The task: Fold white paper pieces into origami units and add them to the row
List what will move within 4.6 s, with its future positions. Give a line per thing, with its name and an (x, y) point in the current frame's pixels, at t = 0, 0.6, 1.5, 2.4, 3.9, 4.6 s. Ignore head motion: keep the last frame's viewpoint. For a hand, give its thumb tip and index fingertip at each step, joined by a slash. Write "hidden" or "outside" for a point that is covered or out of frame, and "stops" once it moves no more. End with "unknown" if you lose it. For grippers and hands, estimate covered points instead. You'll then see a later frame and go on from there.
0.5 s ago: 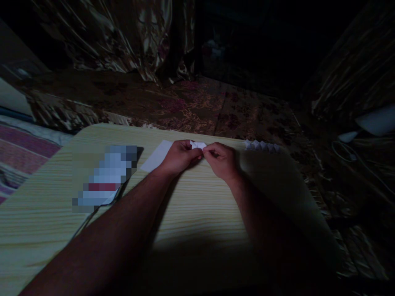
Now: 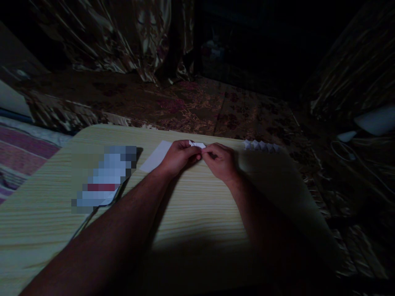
small white folded origami unit: (197, 146) (199, 148) (200, 147) (200, 147) (199, 148) (200, 156)
right hand: (206, 152)/(202, 156) (205, 153)/(202, 155) (206, 150)/(208, 148) (204, 152)/(206, 154) (204, 153)/(206, 155) (206, 154)/(206, 150)

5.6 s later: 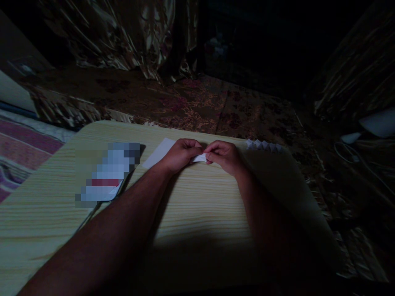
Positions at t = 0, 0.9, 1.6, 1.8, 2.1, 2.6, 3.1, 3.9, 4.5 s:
left hand: (204, 152)/(202, 155) (208, 157)/(206, 157) stops

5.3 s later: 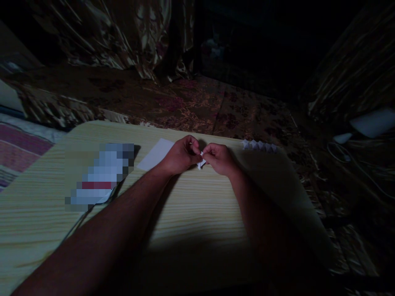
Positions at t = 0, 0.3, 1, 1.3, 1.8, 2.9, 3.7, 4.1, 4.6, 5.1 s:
small white folded origami unit: (202, 162) (202, 158) (203, 159) (203, 158) (204, 156) (202, 158) (203, 160) (203, 153) (203, 147) (203, 151)
left hand: (204, 160)/(198, 148) (203, 156)/(198, 145) (204, 154)/(200, 150) (203, 152)/(200, 154) (202, 152)/(200, 154) (202, 153)/(199, 155) (203, 154)/(200, 157) (203, 149)/(201, 151) (198, 144)/(203, 147) (202, 152)/(203, 144)
right hand: (204, 155)/(204, 156) (205, 153)/(204, 153) (204, 152)/(205, 153) (204, 151)/(205, 152) (204, 153)/(205, 154) (204, 151)/(204, 152) (205, 152)/(205, 152) (207, 148)/(206, 147) (209, 147)/(208, 145) (208, 147)/(206, 141)

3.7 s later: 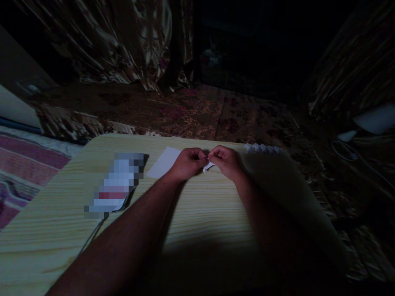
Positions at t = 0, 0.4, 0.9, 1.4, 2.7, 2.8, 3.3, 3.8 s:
small white folded origami unit: (209, 165) (209, 158) (208, 153) (208, 157) (207, 157) (207, 156) stops
left hand: (208, 160)/(205, 162) (208, 154)/(206, 156) (203, 150)/(208, 153) (208, 157)/(207, 150) (208, 156)/(206, 151) (207, 155)/(205, 151) (206, 153)/(205, 149) (202, 150)/(201, 151)
right hand: (210, 157)/(210, 157) (212, 153)/(211, 152) (214, 152)/(213, 150) (213, 153)/(211, 147) (212, 151)/(213, 153) stops

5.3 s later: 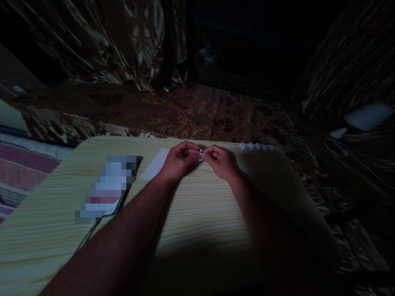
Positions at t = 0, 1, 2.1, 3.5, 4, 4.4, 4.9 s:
small white folded origami unit: (201, 155) (199, 152) (235, 147) (249, 154) stops
left hand: (201, 156)/(199, 149) (196, 152)/(196, 148) (205, 159)/(203, 157) stops
right hand: (203, 155)/(204, 155) (200, 159)/(203, 152) (235, 152)/(239, 149) (251, 159)/(252, 155) stops

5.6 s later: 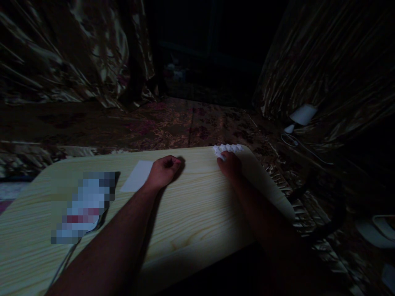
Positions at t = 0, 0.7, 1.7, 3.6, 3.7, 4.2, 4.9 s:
left hand: (182, 163)/(180, 165) (181, 163)/(180, 164) (178, 162)/(177, 162) (152, 172)/(145, 169) (153, 173)/(141, 170) (154, 173)/(140, 171) (149, 173)/(134, 164)
right hand: (221, 159)/(222, 156) (221, 159)/(221, 156) (191, 159)/(191, 162) (189, 161)/(187, 163) stops

